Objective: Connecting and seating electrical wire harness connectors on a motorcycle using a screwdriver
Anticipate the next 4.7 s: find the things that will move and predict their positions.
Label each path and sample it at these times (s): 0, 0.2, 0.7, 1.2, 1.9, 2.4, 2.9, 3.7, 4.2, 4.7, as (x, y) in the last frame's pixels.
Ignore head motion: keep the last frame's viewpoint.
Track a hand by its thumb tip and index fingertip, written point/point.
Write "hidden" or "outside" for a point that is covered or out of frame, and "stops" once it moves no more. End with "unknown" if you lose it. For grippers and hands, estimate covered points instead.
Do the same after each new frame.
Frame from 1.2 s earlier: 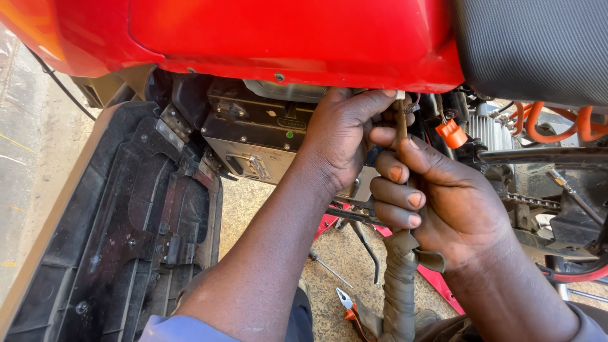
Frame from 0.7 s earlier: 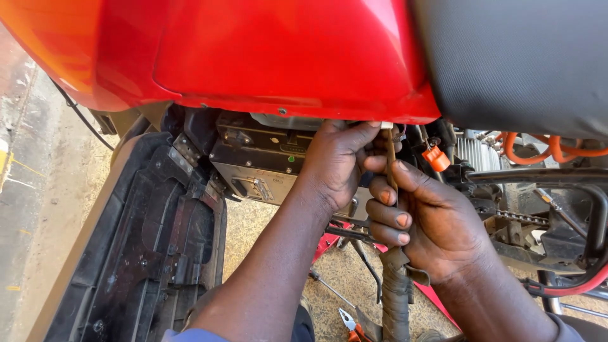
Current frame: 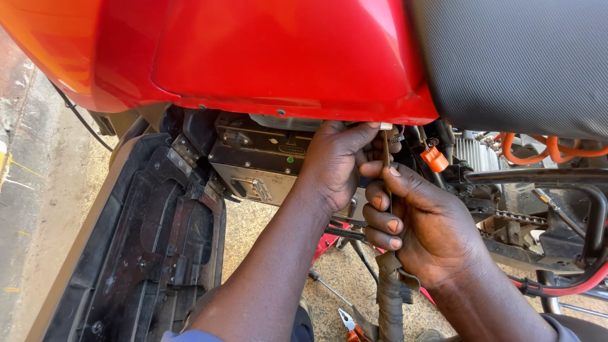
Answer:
knife with rubber-wrapped handle: (389, 249) (390, 248) (391, 247) (386, 246) (386, 246) (385, 245) (378, 248) (381, 247) (376, 241) (377, 239)
left hand: (380, 124)/(384, 120) (379, 125)/(384, 120) (380, 124)/(384, 122) (380, 121)/(385, 119) (379, 122)/(386, 121) (379, 123)/(386, 123) (366, 117)/(374, 114) (371, 120)/(373, 118) stops
right hand: (390, 172)/(366, 170) (390, 171)/(366, 169) (387, 170)/(366, 168) (390, 167)/(365, 168) (386, 171)/(363, 170) (389, 165)/(362, 164) (380, 177)/(356, 180) (376, 177)/(359, 179) (368, 173)/(360, 173) (370, 169)/(361, 170)

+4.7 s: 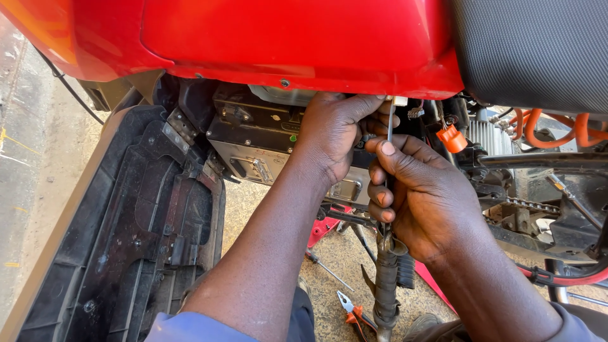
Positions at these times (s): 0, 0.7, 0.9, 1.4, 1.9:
knife with rubber-wrapped handle: (387, 222) (383, 222) (382, 223) (378, 226) (373, 234)
right hand: (382, 146)/(372, 148) (377, 144)/(370, 148) (392, 139)/(368, 140) (379, 145)/(366, 147) (376, 155)/(358, 159)

